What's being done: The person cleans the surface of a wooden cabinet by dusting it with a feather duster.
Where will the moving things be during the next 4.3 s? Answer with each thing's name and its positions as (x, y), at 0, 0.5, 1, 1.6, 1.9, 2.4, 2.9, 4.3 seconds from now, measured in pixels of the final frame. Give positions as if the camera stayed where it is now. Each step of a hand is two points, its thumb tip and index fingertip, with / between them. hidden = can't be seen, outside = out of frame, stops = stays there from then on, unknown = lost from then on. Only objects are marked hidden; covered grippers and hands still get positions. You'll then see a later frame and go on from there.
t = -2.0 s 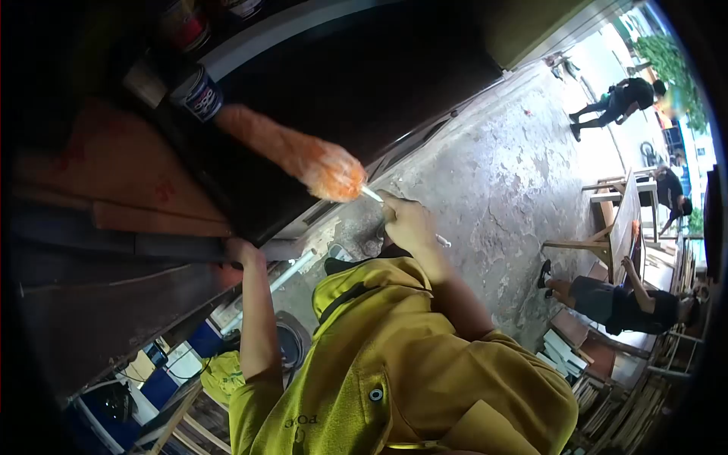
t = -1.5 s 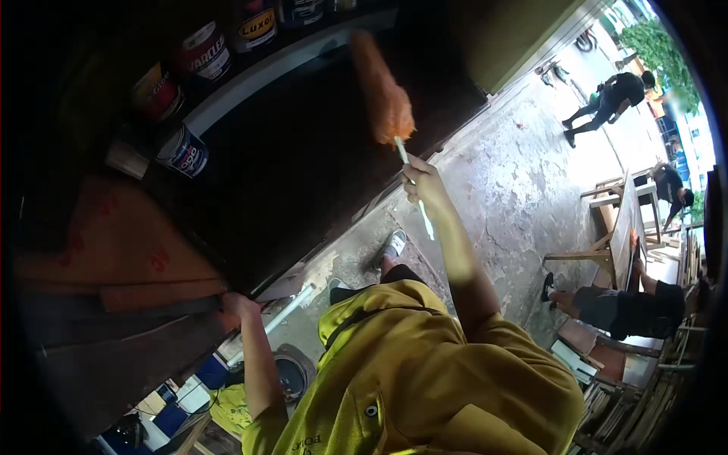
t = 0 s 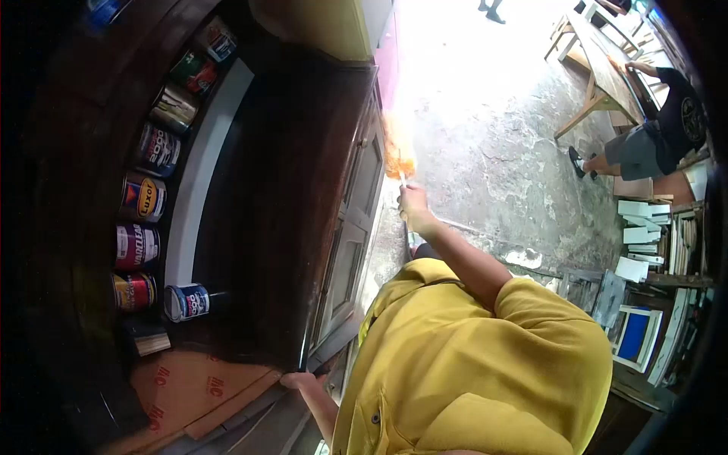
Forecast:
orange feather duster with white handle: (399, 154) (352, 159) (379, 169) (410, 132) (333, 155) (325, 83) (267, 214) (331, 195)
left hand: (278, 365)/(283, 362) (279, 366)/(279, 354) (290, 361)/(292, 356) (288, 374)/(289, 369) (297, 374)/(295, 368) (286, 376)/(286, 367) (290, 378)/(286, 372) (282, 371)/(284, 364)
right hand: (400, 187)/(397, 188) (390, 236)/(389, 218) (404, 220)/(403, 211) (434, 191)/(434, 182) (408, 187)/(404, 175) (382, 108)/(381, 103) (327, 185)/(321, 183) (397, 219)/(400, 216)

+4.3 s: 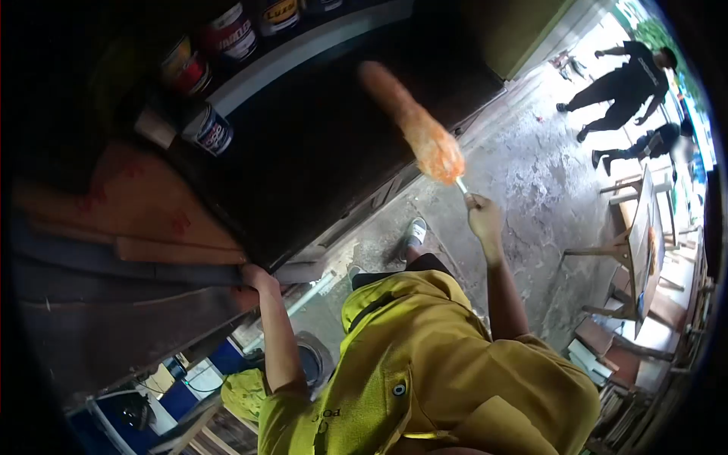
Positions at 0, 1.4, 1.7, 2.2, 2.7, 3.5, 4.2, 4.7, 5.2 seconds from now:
orange feather duster with white handle: (429, 141) (451, 50) (411, 78) (363, 141) (399, 138) (404, 101) (431, 38) (507, 120) (523, 171)
left hand: (239, 262)/(243, 258) (230, 270)/(238, 262) (231, 267)/(236, 265) (240, 261)/(243, 253) (243, 260)/(247, 256) (241, 267)/(250, 264) (239, 249)/(235, 257) (243, 263)/(227, 262) (237, 259)/(242, 259)
right hand: (466, 197)/(465, 199) (473, 85)/(473, 81) (444, 124)/(441, 116) (402, 198)/(401, 180) (405, 216)/(405, 195) (396, 162)/(395, 149) (432, 72)/(430, 67) (499, 172)/(497, 163) (492, 194)/(491, 188)

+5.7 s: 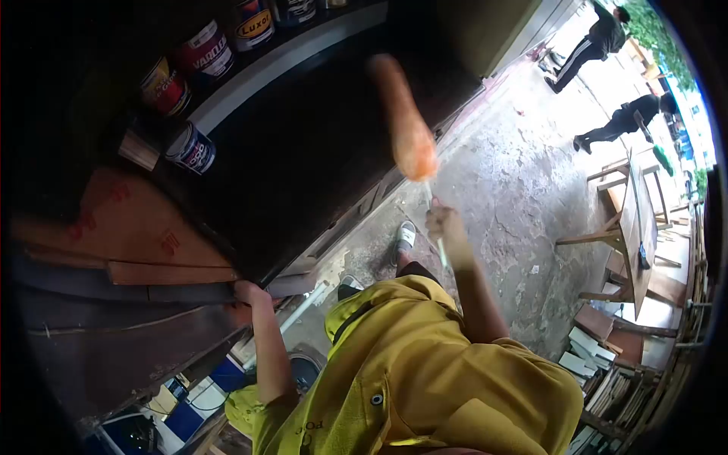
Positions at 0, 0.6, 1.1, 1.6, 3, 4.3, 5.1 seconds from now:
orange feather duster with white handle: (411, 140) (304, 156) (289, 148) (326, 114) (299, 194) (439, 103) (319, 127)
right hand: (432, 204)/(429, 206) (369, 192)/(358, 186) (356, 166)/(349, 166) (372, 149)/(369, 150) (367, 242)/(358, 244) (486, 148)/(482, 148) (379, 151)/(382, 156)

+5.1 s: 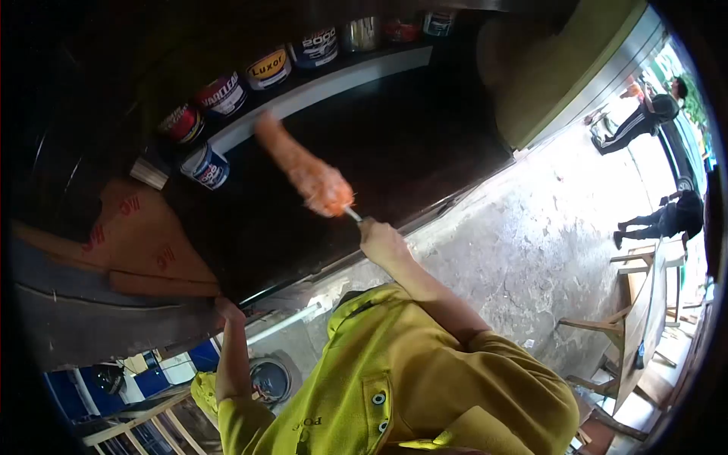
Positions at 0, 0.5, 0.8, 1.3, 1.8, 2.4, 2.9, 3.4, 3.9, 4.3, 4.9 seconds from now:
orange feather duster with white handle: (317, 182) (385, 175) (272, 258) (245, 268) (260, 269) (420, 188) (374, 157) (338, 170) (318, 200) (356, 214) (427, 202)
left hand: (220, 294)/(230, 289) (223, 289)/(225, 282) (229, 284)/(231, 282) (232, 282)/(235, 279) (233, 292)/(240, 288) (224, 288)/(233, 277) (213, 290)/(225, 283) (222, 289)/(227, 284) (226, 286)/(227, 283) (224, 284)/(227, 279) (219, 285)/(226, 280)
right hand: (370, 220)/(375, 223) (389, 250)/(390, 237) (330, 313)/(325, 296) (301, 323)/(297, 305) (330, 314)/(319, 298) (474, 250)/(471, 236) (440, 201)/(434, 193) (393, 223)/(391, 216) (340, 273)/(346, 258) (363, 283)/(362, 276) (427, 277)/(428, 268)

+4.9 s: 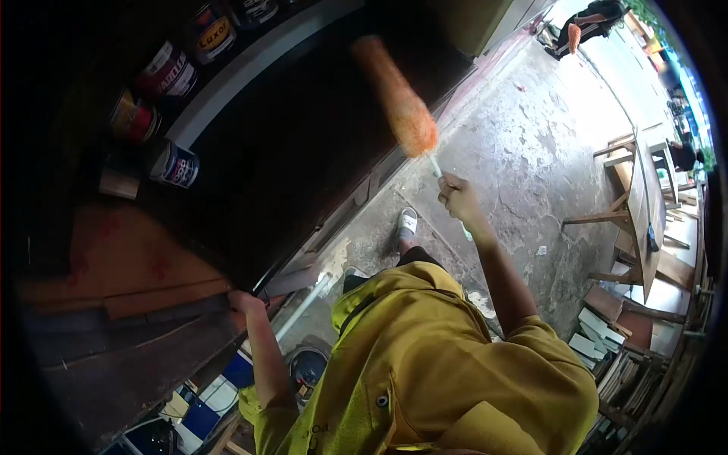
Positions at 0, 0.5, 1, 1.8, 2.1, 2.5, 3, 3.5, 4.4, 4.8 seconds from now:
orange feather duster with white handle: (408, 116) (432, 86) (425, 38) (248, 191) (348, 104) (285, 171) (314, 160) (315, 176) (336, 235) (390, 75)
left hand: (226, 284)/(231, 277) (225, 282)/(243, 266) (224, 302)/(232, 289) (237, 288)/(235, 287) (229, 283)/(231, 278) (232, 287)/(224, 292) (235, 281)/(234, 277) (230, 287)/(236, 281) (263, 290)/(250, 288) (238, 290)/(235, 294)
right hand: (434, 188)/(430, 181) (486, 140)/(480, 128) (457, 79)/(452, 72) (315, 215)/(311, 209) (345, 174)/(342, 180) (333, 231)/(333, 239) (364, 230)/(356, 221) (386, 229)/(376, 219) (425, 192)/(412, 190) (439, 134)/(434, 127)

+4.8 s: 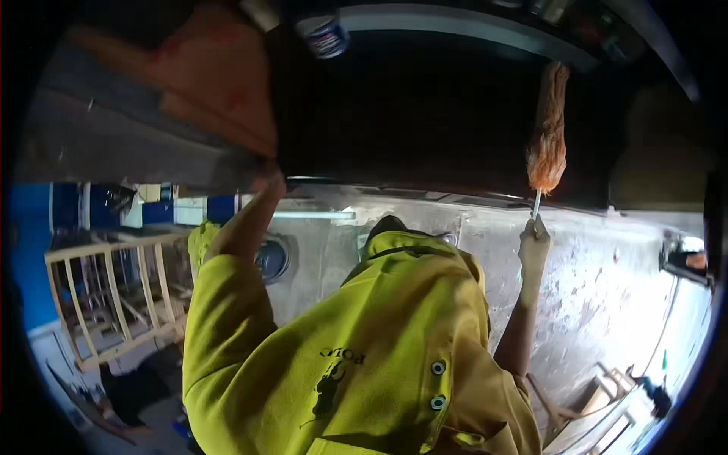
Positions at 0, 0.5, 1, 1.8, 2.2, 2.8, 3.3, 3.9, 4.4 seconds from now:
orange feather duster with white handle: (547, 148) (549, 147) (505, 166) (423, 115) (426, 121) (426, 121) (426, 121) (451, 126) (574, 158)
left hand: (281, 161)/(276, 161) (276, 161)/(279, 163) (282, 160)/(289, 158) (284, 154)/(292, 151) (279, 152)/(289, 150) (272, 153)/(284, 151) (268, 149)/(292, 146) (271, 155)/(278, 157) (276, 157)/(288, 155)
right hand: (529, 229)/(532, 220) (516, 211)/(510, 212) (477, 245)/(478, 237) (433, 206)/(443, 200) (350, 437)/(373, 375) (264, 259)/(265, 306) (434, 222)/(445, 215) (469, 185)/(469, 180) (567, 213)/(570, 202)

